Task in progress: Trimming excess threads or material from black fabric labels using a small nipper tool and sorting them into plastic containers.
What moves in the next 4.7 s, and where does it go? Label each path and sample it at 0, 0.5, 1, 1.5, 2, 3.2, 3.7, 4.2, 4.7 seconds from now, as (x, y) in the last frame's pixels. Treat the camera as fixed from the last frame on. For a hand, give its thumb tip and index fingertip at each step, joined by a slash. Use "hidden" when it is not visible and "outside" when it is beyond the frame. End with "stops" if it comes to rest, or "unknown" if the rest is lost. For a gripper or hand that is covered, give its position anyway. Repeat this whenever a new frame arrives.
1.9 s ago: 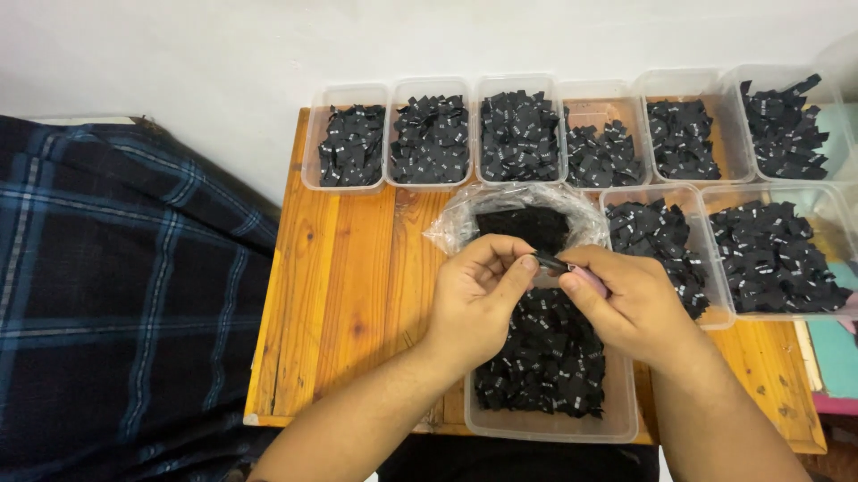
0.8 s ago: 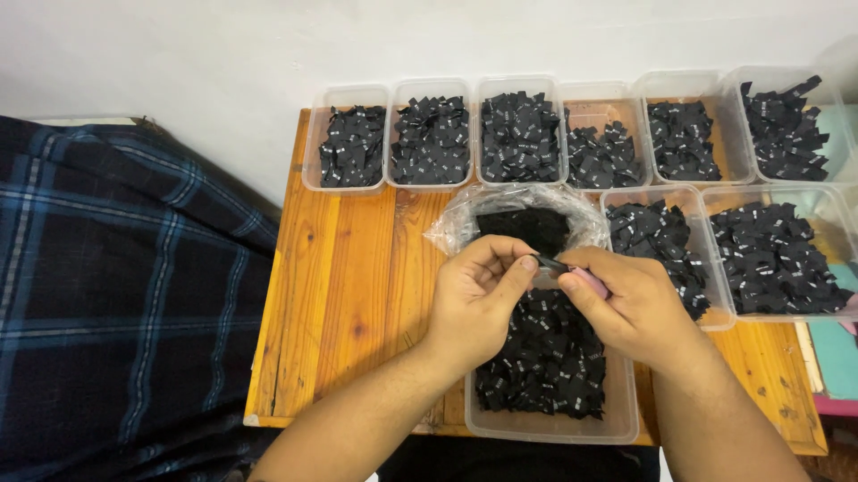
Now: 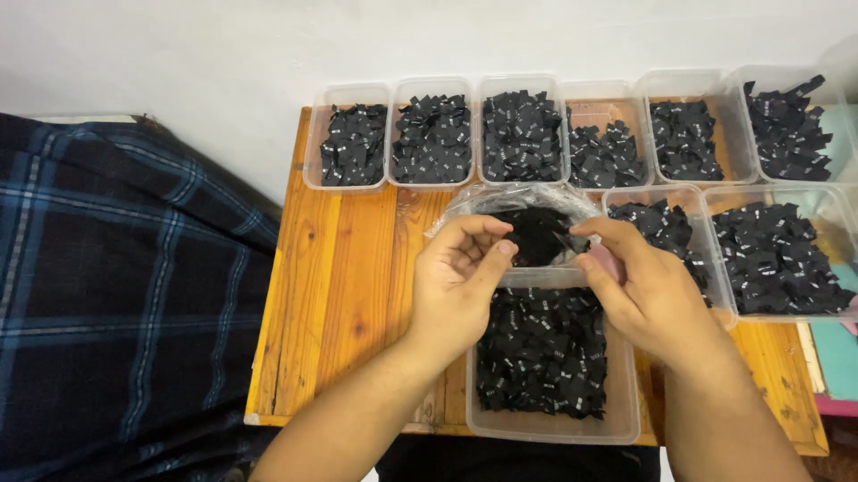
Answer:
pink thread snips with black blades: (598, 250) (596, 249) (602, 248) (599, 251) (587, 264) (577, 278) stops
small black fabric label: (509, 238) (509, 242) (512, 245) (516, 249) (521, 250) (533, 257) stops
left hand: (509, 245)/(508, 232) (510, 247)/(517, 236) (514, 251)/(519, 240) (526, 257)/(529, 236) (525, 256)/(529, 238) (528, 259)/(535, 255) stops
right hand: (587, 261)/(580, 231) (587, 259)/(570, 217) (592, 254)/(578, 218) (592, 260)/(576, 227) (576, 266)/(560, 241) (559, 277)/(542, 263) (561, 275)/(543, 260) (565, 276)/(559, 270) (569, 274)/(562, 273)

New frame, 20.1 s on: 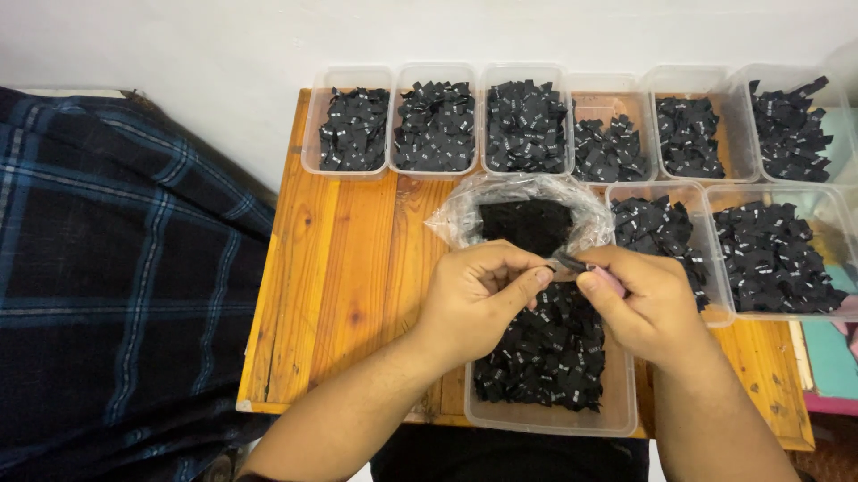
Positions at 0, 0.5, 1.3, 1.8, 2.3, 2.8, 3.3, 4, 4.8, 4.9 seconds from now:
pink thread snips with black blades: (597, 272) (616, 250) (678, 236) (610, 284) (834, 234) (820, 264) (666, 218) (608, 244) (598, 283) (600, 282)
small black fabric label: (550, 265) (530, 251) (536, 244) (572, 277) hidden hidden hidden hidden hidden hidden
left hand: (541, 272)/(548, 273) (506, 244)/(536, 241) (533, 254)/(540, 244) (576, 292)/(569, 265) (523, 250)/(529, 232) (555, 289)/(562, 281) (554, 367)/(557, 345) (560, 329)/(566, 328) (550, 295)/(547, 254) (552, 300)/(550, 264)
right hand: (585, 273)/(571, 272) (594, 260)/(598, 235) (651, 228)/(637, 221) (575, 286)/(575, 275) (791, 227)/(820, 268) (792, 256)/(794, 227) (628, 223)/(607, 203) (581, 246)/(560, 230) (560, 301)/(566, 291) (560, 295)/(569, 293)

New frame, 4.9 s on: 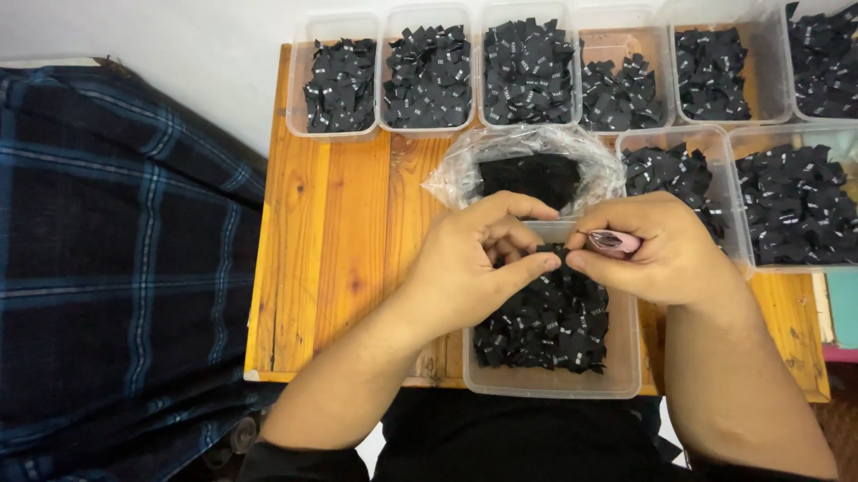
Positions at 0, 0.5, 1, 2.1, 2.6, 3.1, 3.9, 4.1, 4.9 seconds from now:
pink thread snips with black blades: (609, 241) (619, 234) (625, 226) (614, 203) (568, 219) (565, 223) stops
small black fabric label: (563, 250) (559, 226) (561, 219) (547, 205) (531, 205) stops
left hand: (556, 263)/(554, 223) (552, 226)/(561, 224) (551, 235)/(551, 197) (543, 218)/(541, 210) (519, 203)/(522, 196) (530, 211)/(533, 206) stops
right hand: (565, 256)/(575, 254) (567, 235)/(568, 227) (578, 231)/(573, 209) (610, 218)/(569, 193) (562, 225)/(553, 210) (561, 235)/(549, 229) (562, 232)/(546, 226) (562, 230)/(547, 228) (566, 233)/(552, 237)

